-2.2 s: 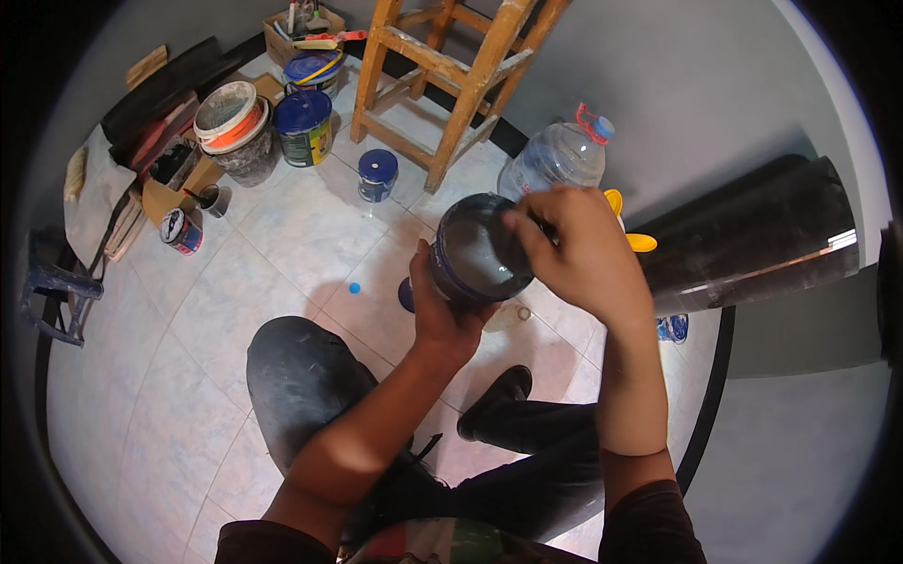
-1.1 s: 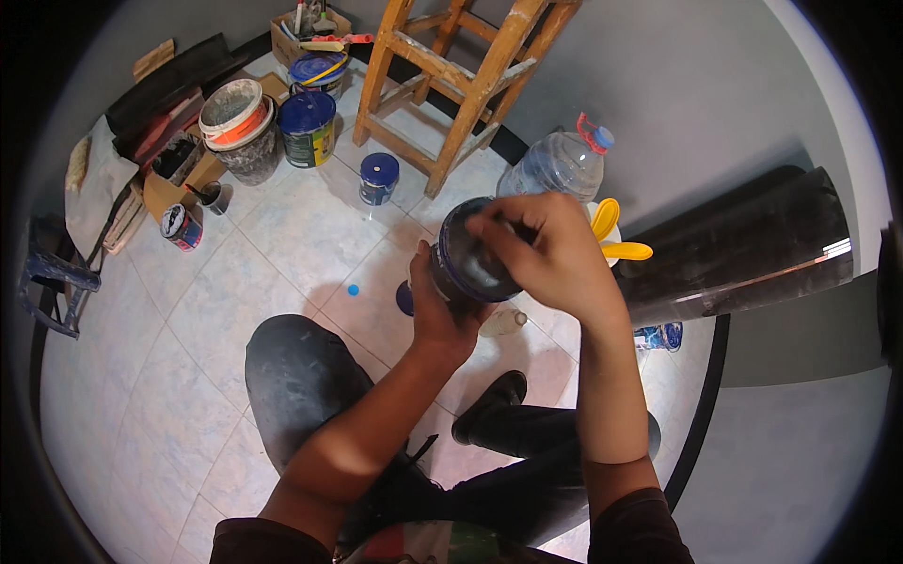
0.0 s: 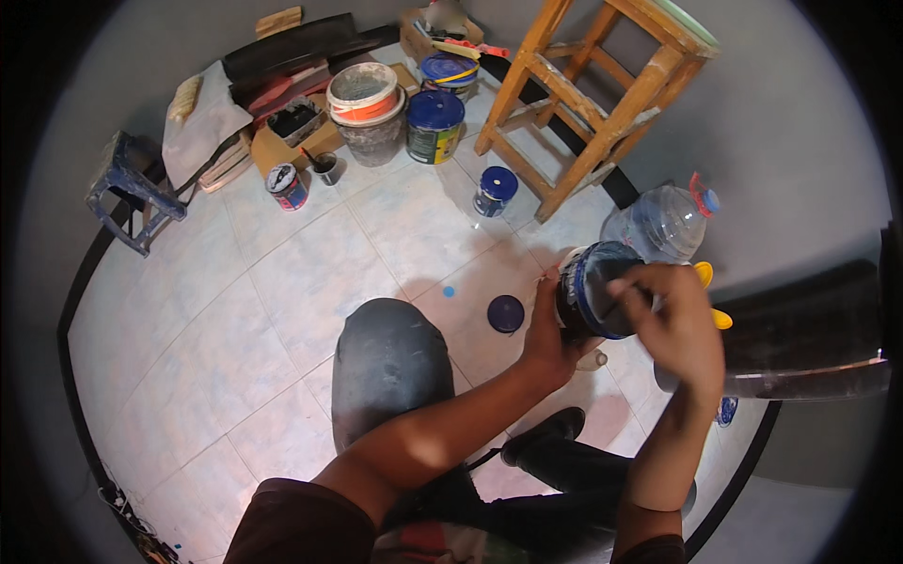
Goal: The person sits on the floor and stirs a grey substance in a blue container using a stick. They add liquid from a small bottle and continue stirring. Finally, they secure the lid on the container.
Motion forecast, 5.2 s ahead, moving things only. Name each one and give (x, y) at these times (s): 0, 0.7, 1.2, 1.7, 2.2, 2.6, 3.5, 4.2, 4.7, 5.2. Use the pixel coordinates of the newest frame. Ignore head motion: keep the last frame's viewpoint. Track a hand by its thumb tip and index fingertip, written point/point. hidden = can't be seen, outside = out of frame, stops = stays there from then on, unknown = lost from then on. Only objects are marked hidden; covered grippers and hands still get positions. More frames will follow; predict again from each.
blue paint container: (595, 290) (581, 285) (583, 285) (579, 279) (577, 281) (579, 282) (576, 280) (582, 279) (581, 282) (584, 274)
thin stirring stick: (615, 305) hidden hidden (612, 287) hidden hidden hidden hidden hidden (619, 266)
left hand: (549, 269)/(589, 273) (540, 265)/(585, 269) (537, 264)/(576, 264) (535, 261)/(573, 258) (533, 260)/(573, 257) (535, 261)/(573, 259) (532, 260)/(569, 259) (534, 262)/(572, 261) (530, 261)/(567, 260) (525, 253)/(565, 252)
right hand: (618, 289)/(625, 286) (612, 289)/(614, 282) (619, 271)/(619, 274) (626, 256)/(629, 266) (624, 257)/(627, 267) (622, 252)/(621, 252) (615, 252)/(615, 248) (622, 235)/(629, 240) (614, 244)/(619, 246) (648, 260)/(642, 261)

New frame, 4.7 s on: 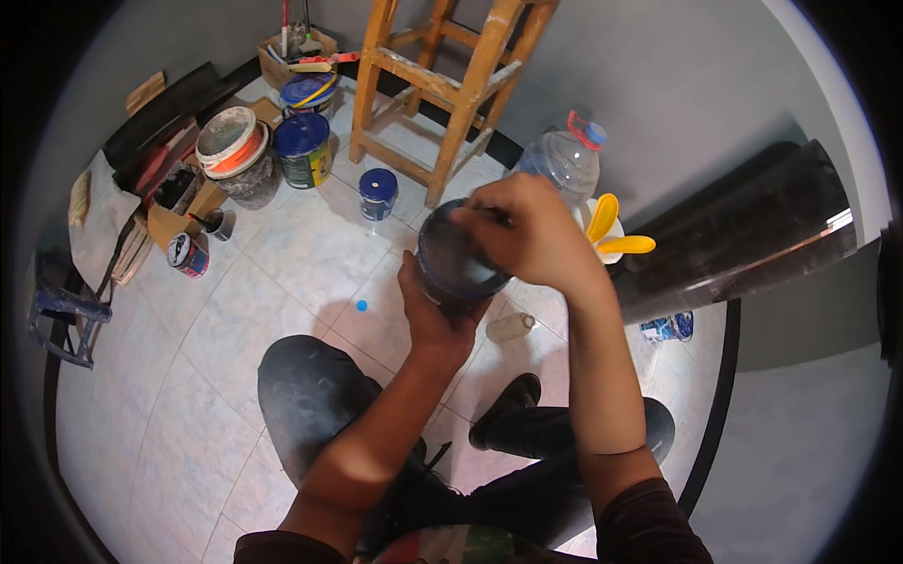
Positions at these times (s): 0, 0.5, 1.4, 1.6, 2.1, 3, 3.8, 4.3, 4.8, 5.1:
blue paint container: (461, 257) (461, 248) (456, 243) (457, 243) (462, 244) (460, 243) (462, 245) (462, 244) (455, 243) (447, 242)
thin stirring stick: hidden (468, 231) (554, 255) (533, 243) (546, 265) (502, 262) (528, 272) (538, 283) (545, 266) (520, 268)
right hand: (468, 210)/(477, 209) (500, 215)/(499, 217) (647, 240)/(632, 233) (617, 241)/(604, 232) (637, 268)/(623, 262) (579, 262)/(566, 259) (612, 284)/(598, 277) (632, 299)/(618, 293) (607, 300)/(589, 292) (590, 295)/(570, 287)

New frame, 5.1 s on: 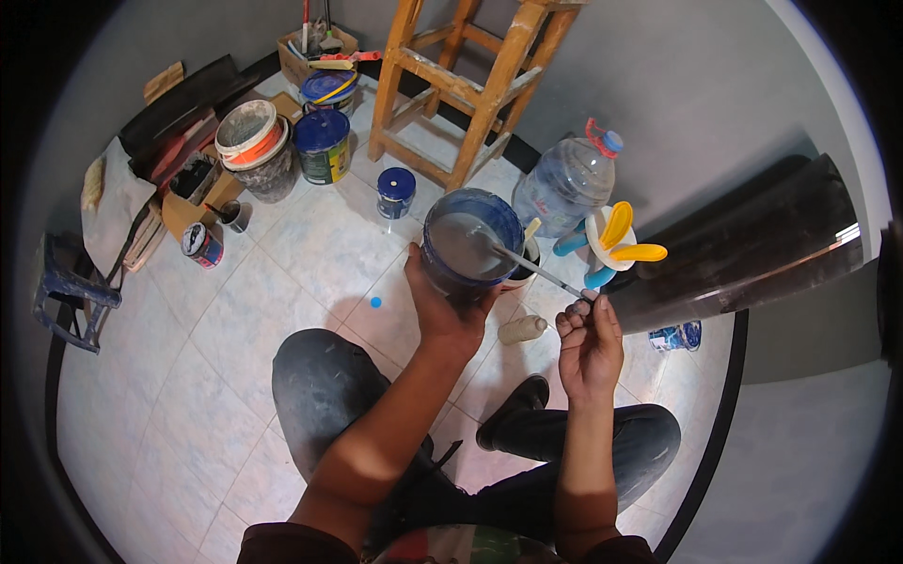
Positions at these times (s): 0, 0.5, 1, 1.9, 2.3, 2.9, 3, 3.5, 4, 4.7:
blue paint container: (470, 244) (468, 245) (469, 239) (287, 262) (272, 269) (313, 218) (327, 220) (380, 224) (475, 246) (518, 296)
thin stirring stick: (542, 272) (536, 273) (577, 291) (313, 160) (317, 136) stops
round blue lid: hidden hidden hidden hidden hidden (429, 313) (430, 314) (450, 273) (489, 227) (571, 278)
left hand: (408, 246)/(451, 236) (405, 247)/(450, 235) (403, 248)/(445, 238) (273, 261)/(313, 234) (277, 259)/(297, 239) (318, 215)/(341, 199) (329, 216)/(354, 199) (346, 224)/(382, 206) (412, 243)/(466, 230) (465, 259)/(531, 246)
right hand: (607, 301)/(588, 293) (598, 303)/(580, 296) (639, 321)/(625, 313) (326, 179)/(323, 177) (318, 154)/(317, 155) (412, 315)/(437, 286) (420, 328)/(441, 292) (445, 280)/(460, 241) (490, 286)/(457, 186) (567, 344)/(533, 237)

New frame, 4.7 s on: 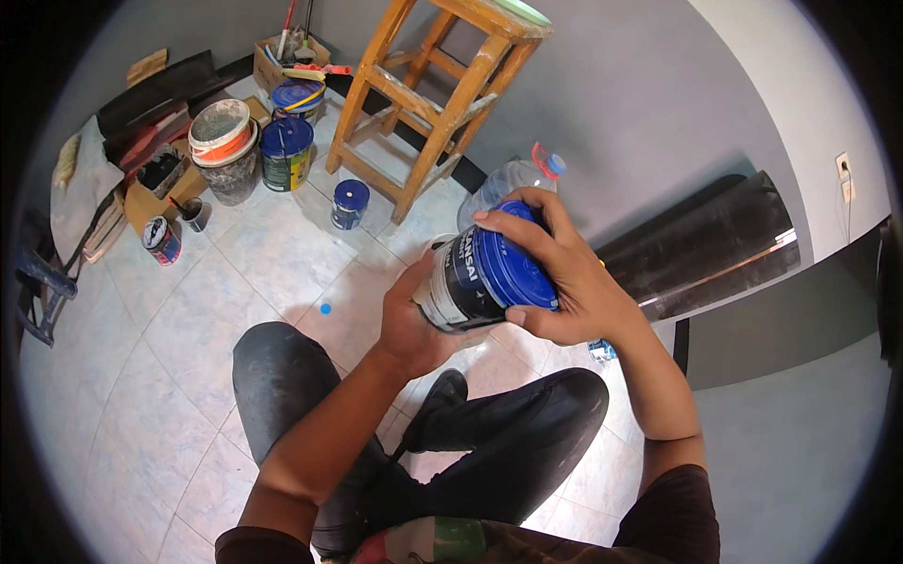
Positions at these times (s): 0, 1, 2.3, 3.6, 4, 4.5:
blue paint container: (473, 278) (486, 297) (397, 355) (399, 382) (392, 382) (389, 382)
round blue lid: (518, 264) (521, 277) (401, 353) (399, 382) (392, 383) (389, 384)
left hand: (426, 248)/(482, 242) (444, 271)/(490, 253) (396, 333)/(381, 350) (399, 350)/(385, 357) (386, 350)/(377, 360) (377, 347)/(370, 357)
right hand: (516, 314)/(488, 222) (534, 307)/(501, 235) (415, 334)/(405, 337) (398, 343)/(403, 356) (406, 328)/(403, 354) (402, 327)/(400, 352)

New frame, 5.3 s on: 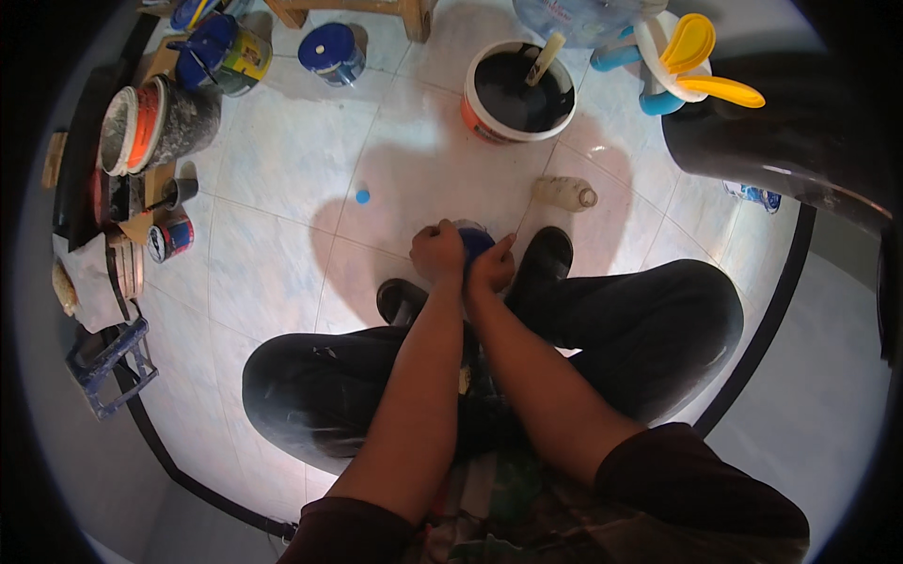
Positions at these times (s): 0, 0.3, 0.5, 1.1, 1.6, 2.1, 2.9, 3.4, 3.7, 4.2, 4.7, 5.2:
blue paint container: (471, 247) (468, 246) (472, 249) (466, 252) (466, 265) (456, 244) (465, 237) (460, 238) (464, 231) (456, 236) (462, 244) (463, 244)
round blue lid: (473, 251) (470, 248) (471, 251) (466, 255) (466, 267) (456, 246) (467, 241) (462, 242) (464, 231) (457, 238) (463, 244) (465, 244)
left hand: (443, 223)/(438, 230) (445, 221)/(441, 233) (455, 208)/(446, 232) (457, 210)/(446, 234) (445, 224)/(445, 234) (429, 240)/(443, 244) (439, 213)/(445, 220) (432, 213)/(439, 220) (430, 217)/(436, 223) (425, 231)/(434, 230) (430, 228)/(441, 226) (434, 222)/(441, 223)
right hand: (513, 234)/(493, 248) (500, 236)/(492, 248) (503, 229)/(498, 239) (488, 207)/(486, 223) (469, 195)/(475, 214) (469, 184)/(476, 206) (471, 170)/(480, 167) (495, 197)/(503, 188) (505, 209)/(509, 201) (459, 172)/(472, 153) (416, 174)/(426, 145) (416, 176)/(425, 159)

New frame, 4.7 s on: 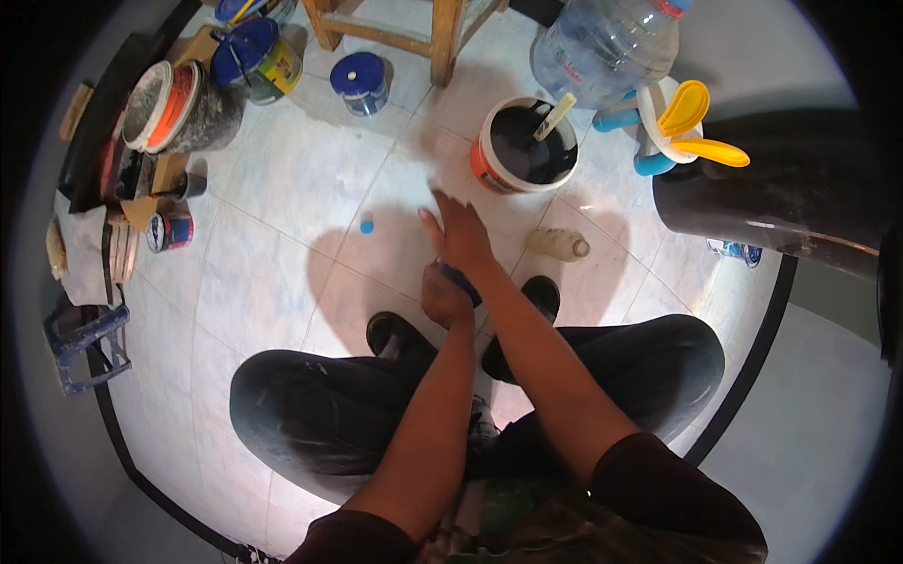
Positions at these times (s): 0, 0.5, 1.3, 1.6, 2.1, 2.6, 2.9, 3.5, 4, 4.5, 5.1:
left hand: (429, 267)/(438, 267) (432, 262)/(438, 264) (433, 258)/(437, 269) (433, 260)/(437, 266) (435, 250)/(435, 260) (432, 252)/(435, 268) (428, 249)/(437, 261) (426, 247)/(443, 249) (428, 252)/(445, 255) (445, 243)/(449, 253) (439, 242)/(444, 250)
right hand: (423, 213)/(435, 187) (422, 216)/(431, 200) (443, 238)/(447, 250) (444, 235)/(453, 247) (447, 229)/(455, 243) (446, 234)/(455, 249) (441, 231)/(456, 247) (474, 227)/(474, 250) (467, 235)/(474, 252) (453, 242)/(461, 249) (463, 232)/(463, 249)

